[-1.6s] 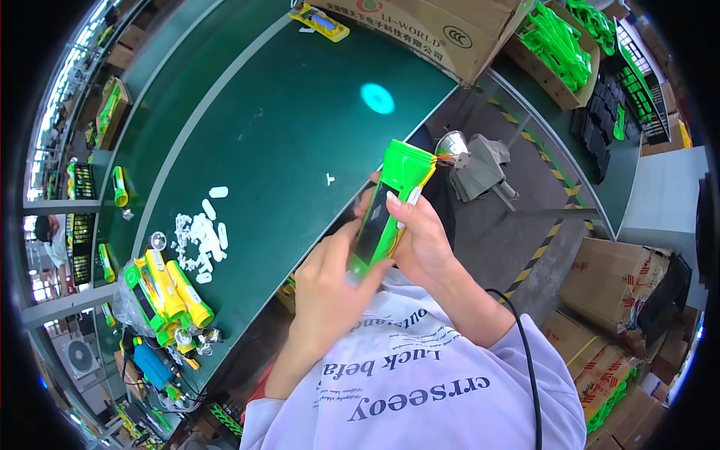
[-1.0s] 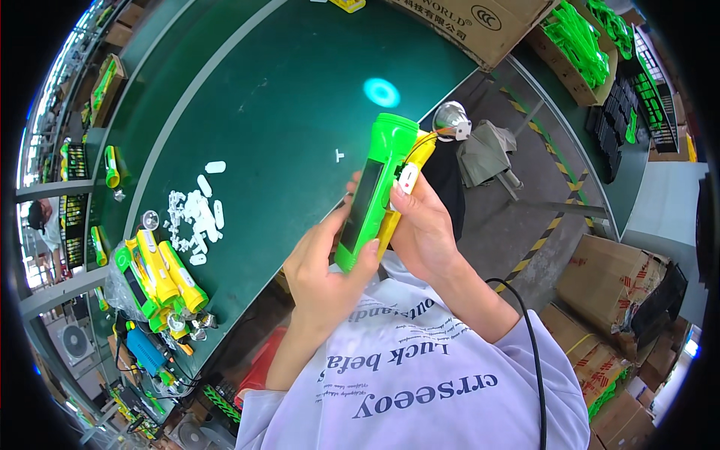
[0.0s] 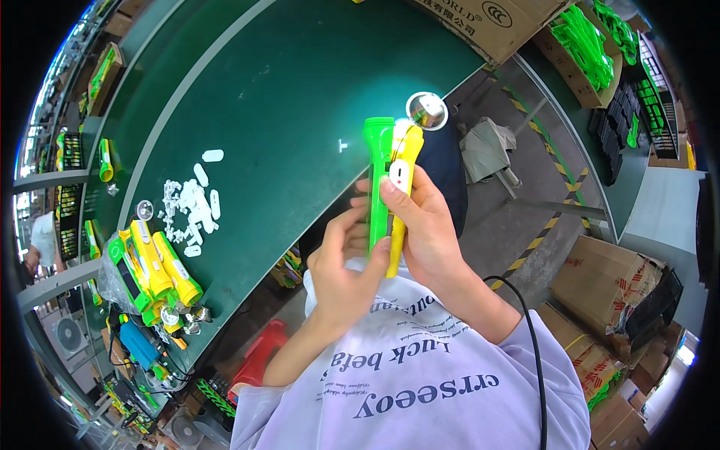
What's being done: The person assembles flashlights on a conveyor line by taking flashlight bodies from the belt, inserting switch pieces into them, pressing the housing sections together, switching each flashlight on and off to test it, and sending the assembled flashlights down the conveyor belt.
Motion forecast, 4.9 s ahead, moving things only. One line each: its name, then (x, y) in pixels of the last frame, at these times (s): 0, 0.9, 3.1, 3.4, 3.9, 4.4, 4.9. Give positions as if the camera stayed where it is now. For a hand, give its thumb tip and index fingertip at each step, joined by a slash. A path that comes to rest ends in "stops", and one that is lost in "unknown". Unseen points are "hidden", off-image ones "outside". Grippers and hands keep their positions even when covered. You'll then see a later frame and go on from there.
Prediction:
green and yellow flashlight: (390, 193) (390, 198) (429, 197) (443, 202) (448, 215) (443, 213) (436, 216)
left hand: (383, 242)/(365, 209) (396, 250)/(367, 225) (425, 280)/(415, 241) (400, 266)/(396, 237) (212, 222)/(203, 217) (222, 225)/(217, 216) (274, 229)/(273, 210)
right hand: (391, 180)/(379, 162) (397, 182)/(374, 170) (417, 216)/(410, 170) (425, 226)/(429, 177) (431, 234)/(435, 188) (425, 234)/(429, 191) (417, 238)/(419, 197)

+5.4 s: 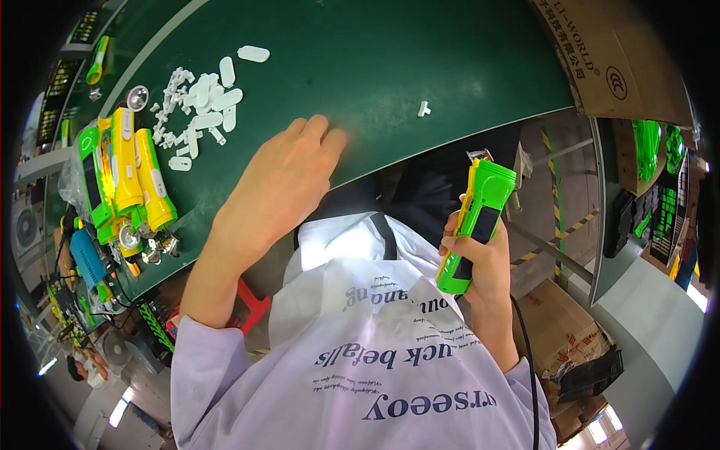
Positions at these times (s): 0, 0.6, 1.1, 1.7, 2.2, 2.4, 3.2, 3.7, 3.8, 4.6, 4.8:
green and yellow flashlight: (475, 226) (476, 226) (474, 227) (473, 228) (473, 228) (472, 228) (472, 229) (464, 226) (460, 225) (453, 238) (449, 240)
white oval plastic cover: (325, 141) (336, 122) (388, 159) (451, 209) (451, 210) (453, 213) (455, 219) (448, 214) (445, 214) (444, 241) (446, 239)
left hand: (317, 169)/(328, 154) (321, 145)/(335, 113) (328, 145)/(351, 125) (442, 232)/(458, 193) (442, 230)/(455, 196) (446, 232)/(456, 197) (446, 215)/(450, 217) (468, 229)/(455, 221) (466, 228)/(447, 223) (466, 209)/(451, 221) (471, 212)/(439, 226)
right hand: (450, 241)/(461, 198) (451, 240)/(461, 200) (447, 242)/(458, 201) (440, 251)/(452, 207) (440, 246)/(456, 205) (441, 244)/(457, 204) (438, 257)/(445, 217) (434, 250)/(451, 200) (428, 251)/(446, 201) (422, 265)/(435, 235) (420, 271)/(437, 234)

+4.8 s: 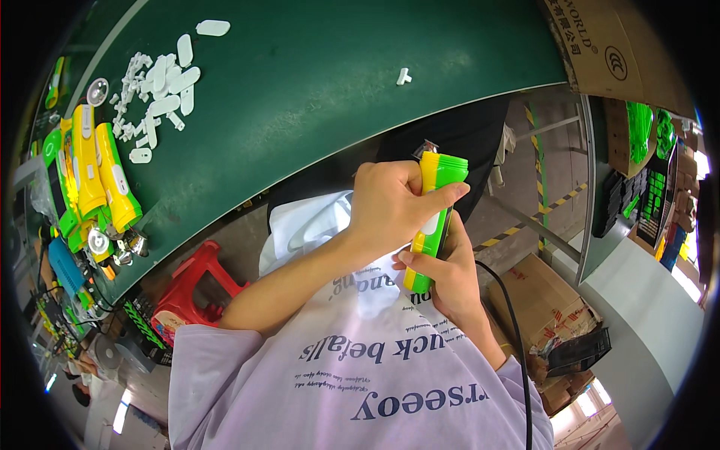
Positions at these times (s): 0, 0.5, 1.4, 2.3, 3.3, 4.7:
green and yellow flashlight: (433, 222) (516, 222) (493, 210) (474, 209) (463, 213) (423, 192)
white oval plastic cover: (430, 220) (541, 219) (514, 209) (509, 211) (490, 208) (451, 190)
small white T-shaped switch piece: (404, 77) (445, 115) (500, 180) (499, 188) (471, 189) hidden
left hand: (457, 190)/(422, 207) (421, 98)/(413, 97) (497, 181)/(501, 176) (499, 189)/(498, 161) (481, 186)/(473, 164) (438, 160)/(452, 156)
right hand: (402, 256)/(420, 215) (499, 237)/(507, 201) (485, 251)/(480, 195) (470, 260)/(463, 204) (466, 266)/(446, 220) (429, 254)/(412, 198)

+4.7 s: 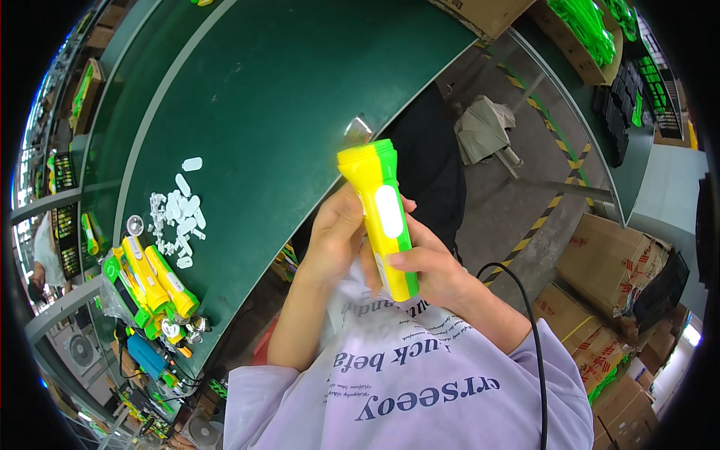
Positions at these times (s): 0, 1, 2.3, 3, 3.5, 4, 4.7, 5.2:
green and yellow flashlight: (382, 219) (380, 214) outside outside hidden hidden hidden hidden
green and yellow flashlight: hidden outside outside outside (285, 111) (310, 191) (324, 196) (322, 198)
white oval plastic cover: (389, 210) (345, 260) hidden hidden hidden hidden hidden hidden
left hand: (355, 196)/(389, 180) (365, 278)/(345, 224) outside/(179, 7) outside/(197, 10) (296, 158)/(259, 140) (291, 221)/(275, 189) (324, 244)/(298, 211) (329, 248)/(307, 219)
right hand: (384, 271)/(367, 229) (419, 151)/(373, 153) (383, 108)/(380, 89) (370, 100)/(367, 86) (306, 148)/(282, 135) (330, 210)/(311, 182) (336, 206)/(320, 179) (337, 209)/(322, 183)

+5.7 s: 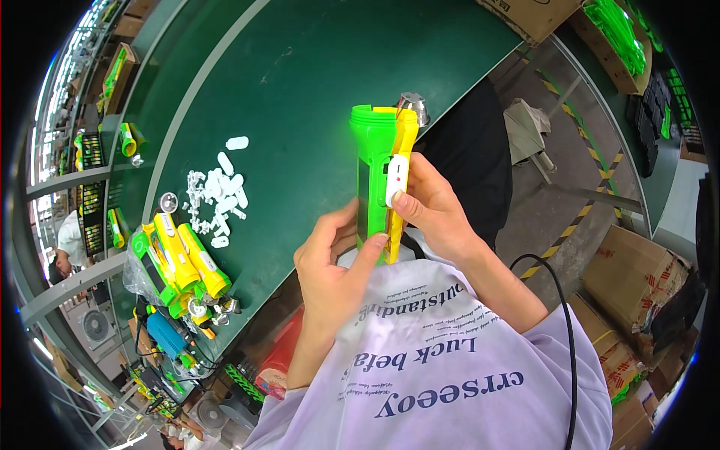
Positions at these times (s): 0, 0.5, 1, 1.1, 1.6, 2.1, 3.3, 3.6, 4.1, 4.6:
green and yellow flashlight: (384, 182) (386, 184) (386, 178) (381, 175) (444, 185) (469, 177) (468, 188) (470, 186) (466, 190) (460, 193)
white oval plastic cover: hidden hidden hidden hidden hidden hidden (304, 175) (299, 177) (307, 172) (423, 195)
left hand: (380, 236)/(359, 205) (389, 240)/(362, 207) (392, 235)/(360, 187) (394, 231)/(360, 186) (440, 233)/(424, 200) (217, 178)/(205, 176) (292, 181)/(297, 169) (286, 188)/(287, 164) (308, 183)/(309, 164) (421, 208)/(413, 178)
right hand: (392, 192)/(378, 168) (389, 199)/(379, 167) (389, 197)/(375, 169) (390, 192)/(375, 169) (420, 220)/(425, 172) (444, 216)/(449, 159) (443, 224)/(447, 175) (445, 223)/(449, 173) (442, 233)/(440, 176) (435, 238)/(431, 188)

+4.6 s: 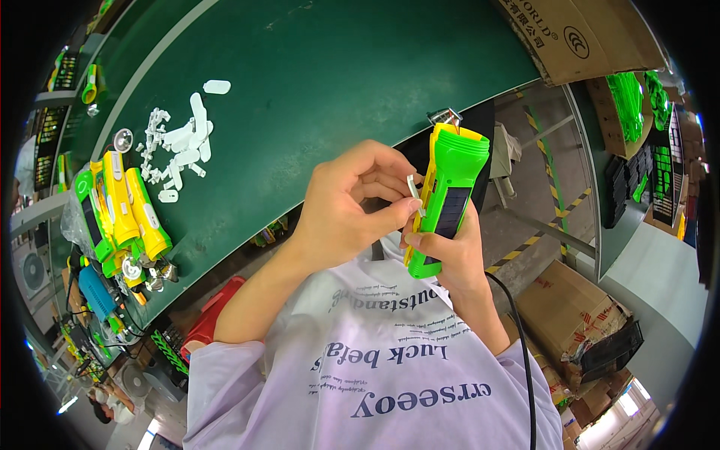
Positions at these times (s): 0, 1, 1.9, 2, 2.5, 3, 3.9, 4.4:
green and yellow flashlight: (446, 200) (451, 200) (426, 196) (427, 199) (427, 205) (421, 203) (400, 214) (400, 209)
white oval plastic cover: (415, 193) (434, 183) (409, 189) (413, 190) (422, 195) (415, 201) (402, 211) (422, 202)
left hand: (409, 207)/(408, 174) (423, 198)/(432, 180) (436, 197)/(420, 185) (438, 195)/(415, 188) (445, 191)/(413, 192) (442, 188)/(418, 182) (395, 142)/(419, 158) (397, 197)/(415, 175)
right hand: (411, 239)/(416, 188) (413, 238)/(423, 189) (394, 231)/(412, 189) (395, 234)/(408, 198) (400, 250)/(399, 215) (387, 254)/(396, 203) (384, 262)/(378, 217) (379, 279)/(367, 212)

